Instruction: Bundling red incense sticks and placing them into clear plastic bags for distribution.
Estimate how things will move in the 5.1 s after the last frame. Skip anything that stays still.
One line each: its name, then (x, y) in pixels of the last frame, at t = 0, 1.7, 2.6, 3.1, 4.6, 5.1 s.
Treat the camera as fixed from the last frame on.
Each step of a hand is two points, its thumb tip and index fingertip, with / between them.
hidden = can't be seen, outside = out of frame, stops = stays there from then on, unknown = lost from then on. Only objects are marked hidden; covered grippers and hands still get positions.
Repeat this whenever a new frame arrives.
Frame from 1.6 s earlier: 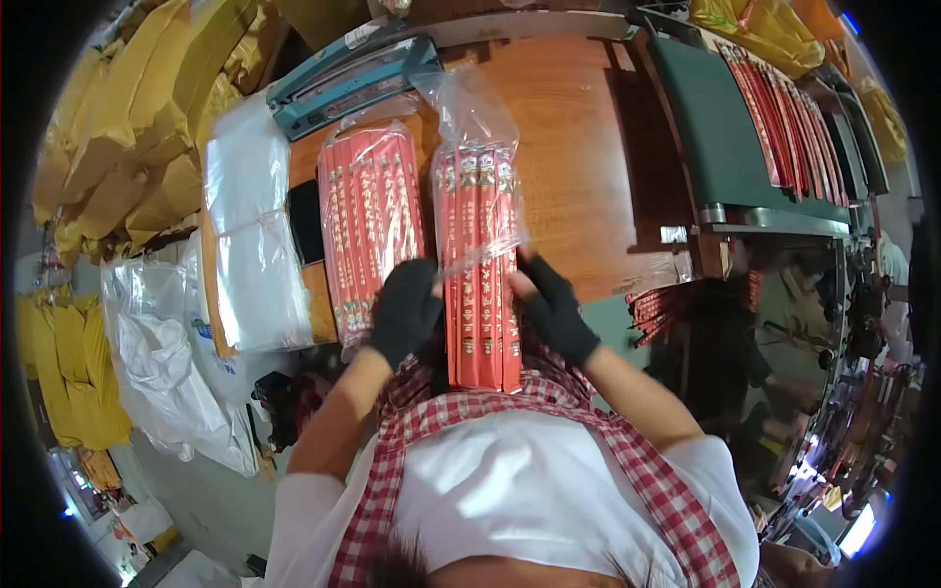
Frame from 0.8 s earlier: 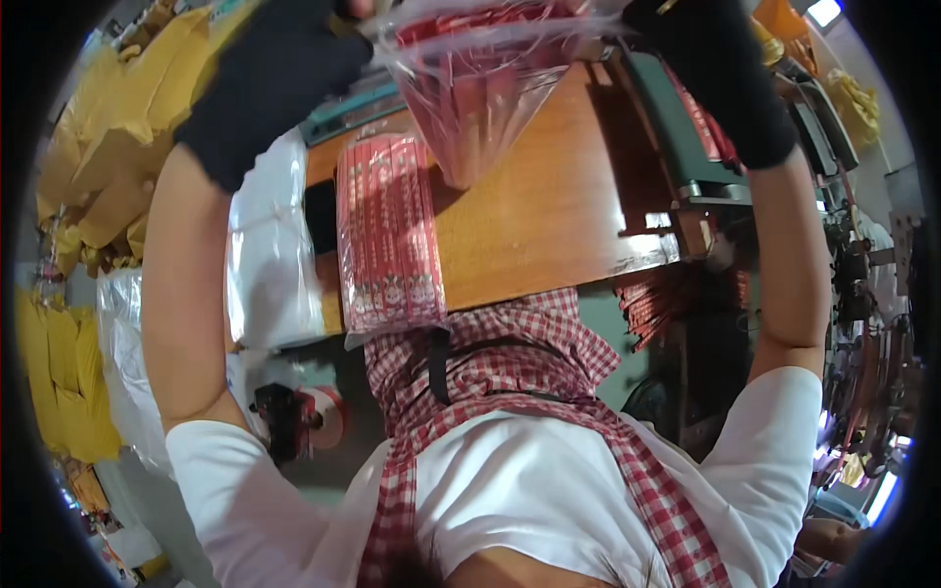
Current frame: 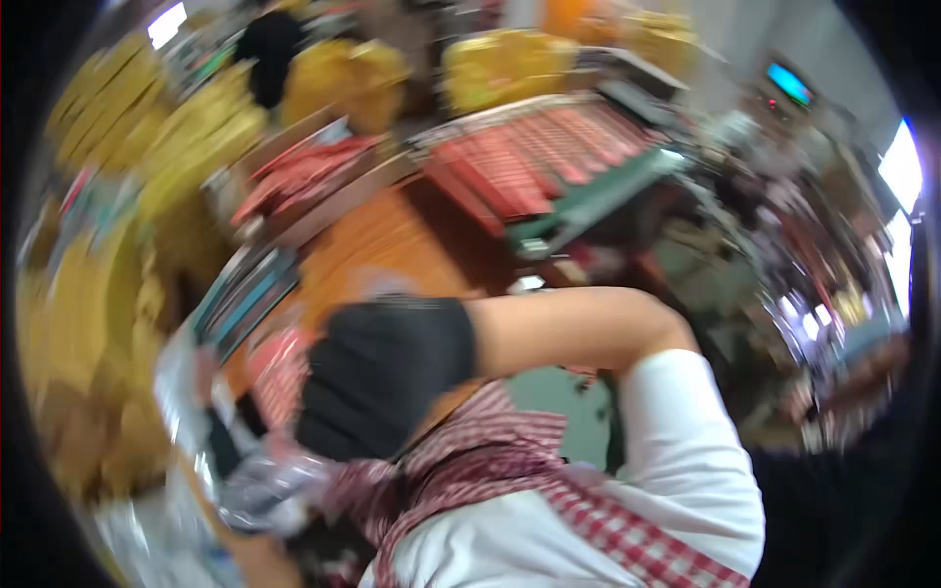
bagged pack of red incense sticks: (279, 482) (315, 371) (351, 345) (363, 331) (313, 398) (313, 398)
bagged pack of red incense sticks: (279, 375) (319, 447) (307, 454) stops
large translucent bag with blue print: hidden hidden (247, 575) (246, 569) outside outside
left hand: (285, 441)/(259, 379) (325, 491)/(317, 488) (298, 575)/(291, 578) (278, 549)/(268, 549) outside unknown
right hand: (317, 408)/(345, 402) (302, 352)/(311, 337) (373, 327)/(368, 334) (383, 327)/(376, 338) (295, 558)/(249, 541) outside

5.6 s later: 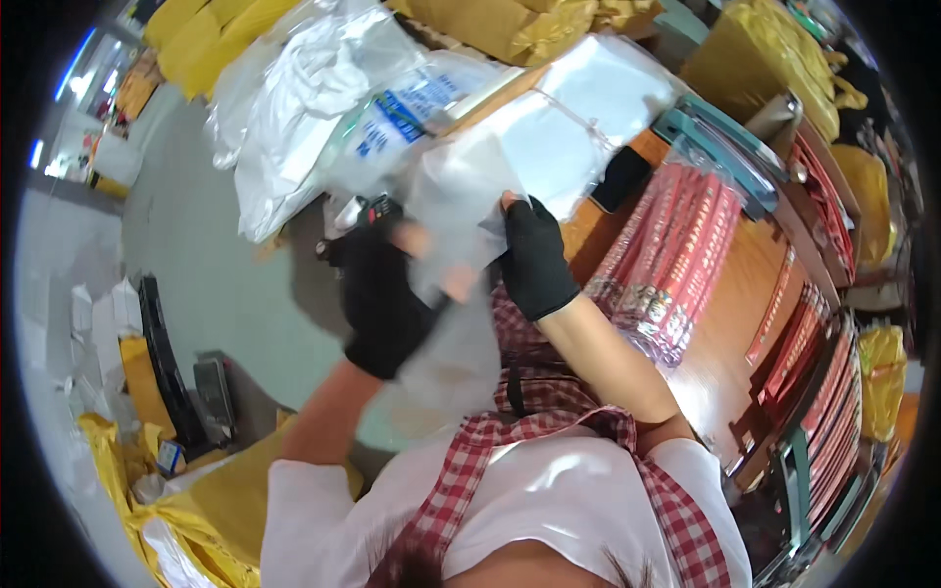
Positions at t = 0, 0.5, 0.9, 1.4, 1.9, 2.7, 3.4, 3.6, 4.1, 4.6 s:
bagged pack of red incense sticks: (679, 257) (679, 257) (679, 257) (679, 257) (679, 257) (679, 257) (663, 247) (648, 240) (643, 278) (695, 275)
large translucent bag with blue print: (448, 279) (517, 251) (498, 284) (515, 291) (521, 288) (460, 297) (537, 296) (513, 314) (532, 274) (505, 297)
left hand: (446, 253)/(403, 215) (481, 322)/(476, 320) (503, 272)/(500, 279) (517, 287)/(519, 293) (492, 291)/(491, 295) (293, 236)/(295, 245) (508, 238)/(514, 205) (574, 253)/(585, 236) (567, 301)/(585, 269) (468, 244)/(458, 232)
right hand: (504, 197)/(488, 200) (548, 188)/(539, 191) (519, 289)/(520, 270) (530, 311)/(524, 283) (547, 301)/(544, 300) (684, 308)/(685, 299) (681, 251)/(692, 271) (663, 240)/(656, 253) (655, 309)/(649, 280) (703, 321)/(700, 287)

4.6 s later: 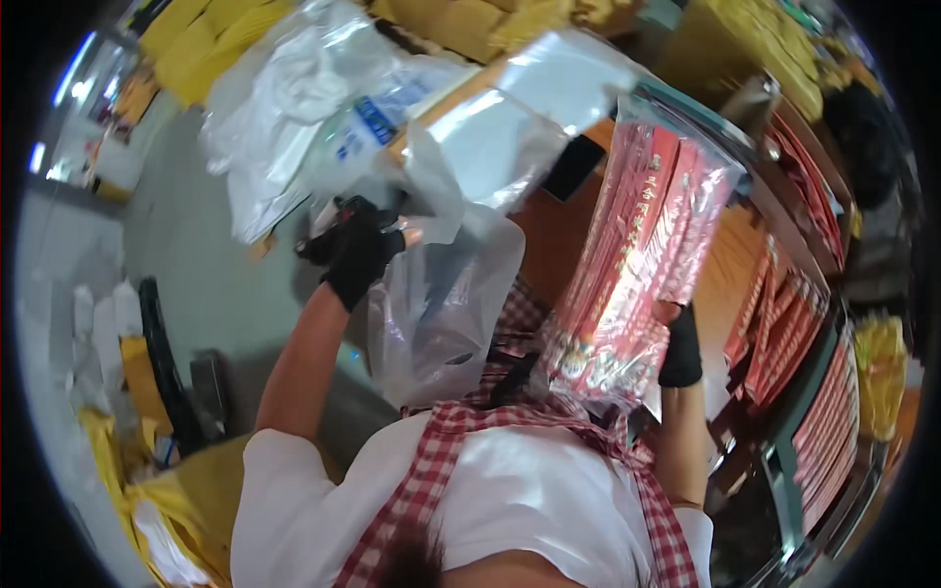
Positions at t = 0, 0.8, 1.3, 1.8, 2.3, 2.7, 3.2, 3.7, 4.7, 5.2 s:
bagged pack of red incense sticks: (647, 257) (351, 272) (343, 218) (384, 86) hidden hidden hidden hidden hidden hidden
large translucent bag with blue print: (444, 287) (272, 281) (314, 117) (412, 171) (390, 250) (366, 283) (373, 322) (340, 276) hidden hidden
bundle of red incense sticks: (775, 323) (775, 323) (775, 323) (775, 323) (775, 323) (775, 323) (775, 323) (775, 323) (768, 328) (748, 327)
left hand: (410, 238)/(403, 228) (279, 139)/(274, 144) (273, 189)/(257, 163) (409, 386)/(423, 357) (644, 442)/(676, 414) (409, 286)/(430, 292) (337, 323)/(333, 322) (434, 205)/(430, 197) (686, 251)/(683, 206) (782, 334)/(764, 269)
right hand: (657, 305)/(657, 271) (362, 291)/(360, 210) (356, 200)/(347, 182) (396, 137)/(366, 142) (371, 233)/(360, 242) (398, 250)/(397, 249) (443, 183)/(444, 171) (475, 178)/(471, 184) (802, 371)/(821, 385) (726, 430)/(731, 425)

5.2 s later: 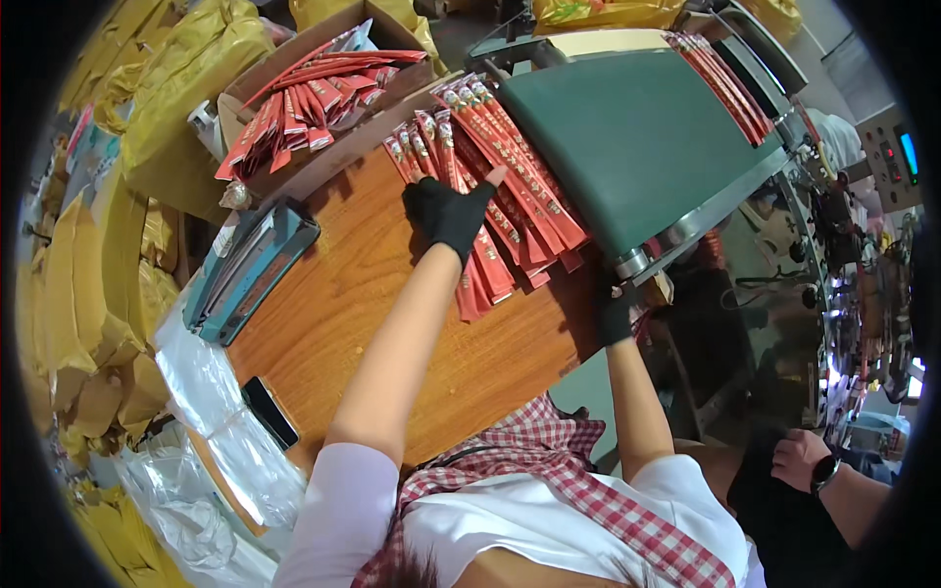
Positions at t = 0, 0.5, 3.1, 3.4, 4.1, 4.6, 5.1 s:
bundle of red incense sticks: (493, 198) (447, 242) (291, 379) (340, 430) (349, 508) (366, 498) (417, 474)
clear plastic sleeve: hidden hidden hidden hidden (239, 514) (243, 480) (228, 478)
left hand: (505, 175)/(420, 175) (462, 240)/(387, 231) (324, 409)/(231, 353) (301, 405)/(304, 353) (281, 487)/(285, 450) (261, 442)/(254, 436) (323, 417)/(310, 413)
right hand: (606, 265)/(604, 250) (485, 317)/(497, 281) (329, 475)/(260, 288) (268, 399)/(246, 326) (279, 474)/(261, 460) (284, 456)/(270, 446) (314, 410)/(279, 379)

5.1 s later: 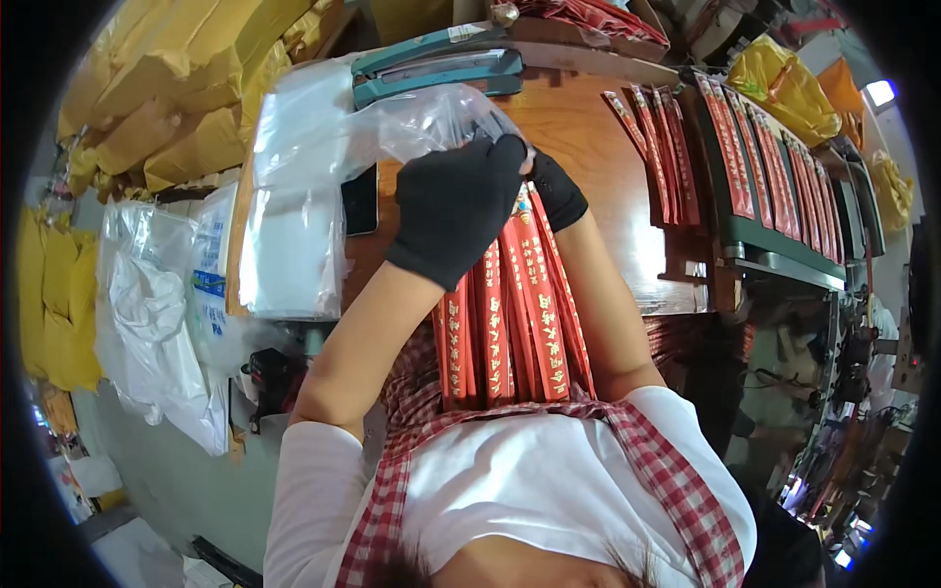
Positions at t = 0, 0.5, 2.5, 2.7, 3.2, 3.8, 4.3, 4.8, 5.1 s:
bundle of red incense sticks: (512, 301) (506, 274) (459, 271) (448, 192) (413, 134) (442, 208) (458, 181) (453, 172) (449, 172)
clear plastic sleeve: (397, 129) (414, 121) (447, 249) (423, 200) (392, 101) (423, 159) (449, 163) (448, 155) (443, 161)
left hand: (517, 166)/(507, 156) (395, 158)/(411, 157) (428, 377)/(428, 369) (317, 205)/(302, 176) (278, 48)/(302, 41) (443, 235)/(434, 190) (432, 136)/(443, 136) (416, 204)/(420, 199) (412, 211)/(422, 210)
right hand: (484, 171)/(458, 134) (511, 156)/(464, 151) (540, 359)/(535, 346) (589, 153)/(574, 111) unknown

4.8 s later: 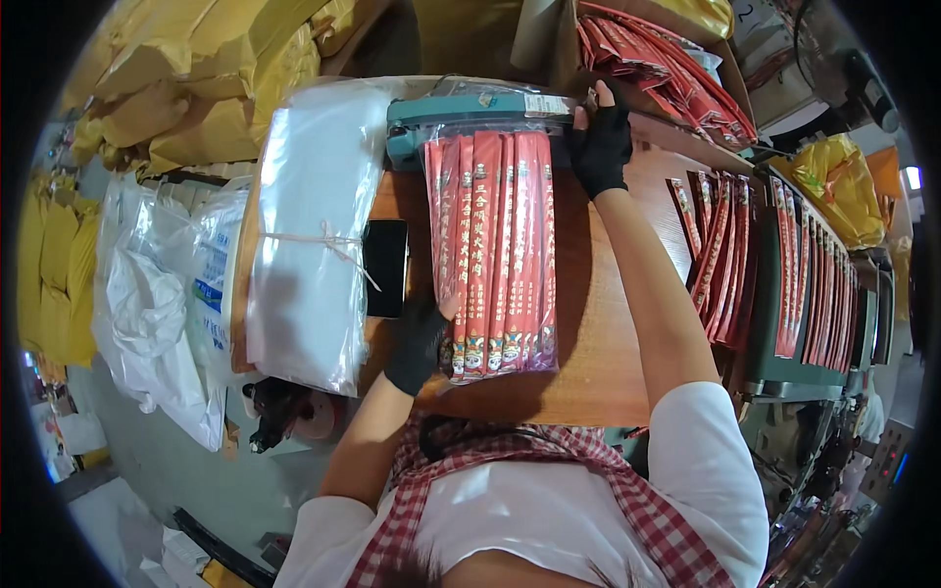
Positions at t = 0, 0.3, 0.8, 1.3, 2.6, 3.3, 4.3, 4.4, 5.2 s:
large translucent bag with blue print: hidden hidden (327, 502) (271, 438) (345, 469) (338, 452) (305, 442) (311, 422) (286, 436)
bundle of red incense sticks: (493, 253) (488, 255) (429, 345) (281, 518) hidden (363, 444) hidden hidden hidden
clear plastic sleeve: (493, 247) (488, 250) (429, 345) (281, 518) hidden hidden hidden hidden hidden
clear plastic sleeve: hidden hidden hidden hidden hidden hidden (293, 290) (293, 290) (311, 310)
left hand: (448, 292)/(451, 274) (442, 298)/(451, 290) (282, 449)/(275, 420) (283, 485)/(266, 481) (264, 549)/(264, 517) (269, 487)/(277, 486) (270, 388)/(269, 383) (309, 392)/(305, 384) (277, 331)/(285, 344)
right hand: (582, 106)/(599, 80) (569, 126)/(600, 97) (466, 360)/(438, 337) (328, 526)/(289, 502) (368, 447)/(359, 436) (378, 437)/(381, 420) (350, 430)/(346, 423) (331, 392)/(325, 381) (324, 265)/(324, 273)

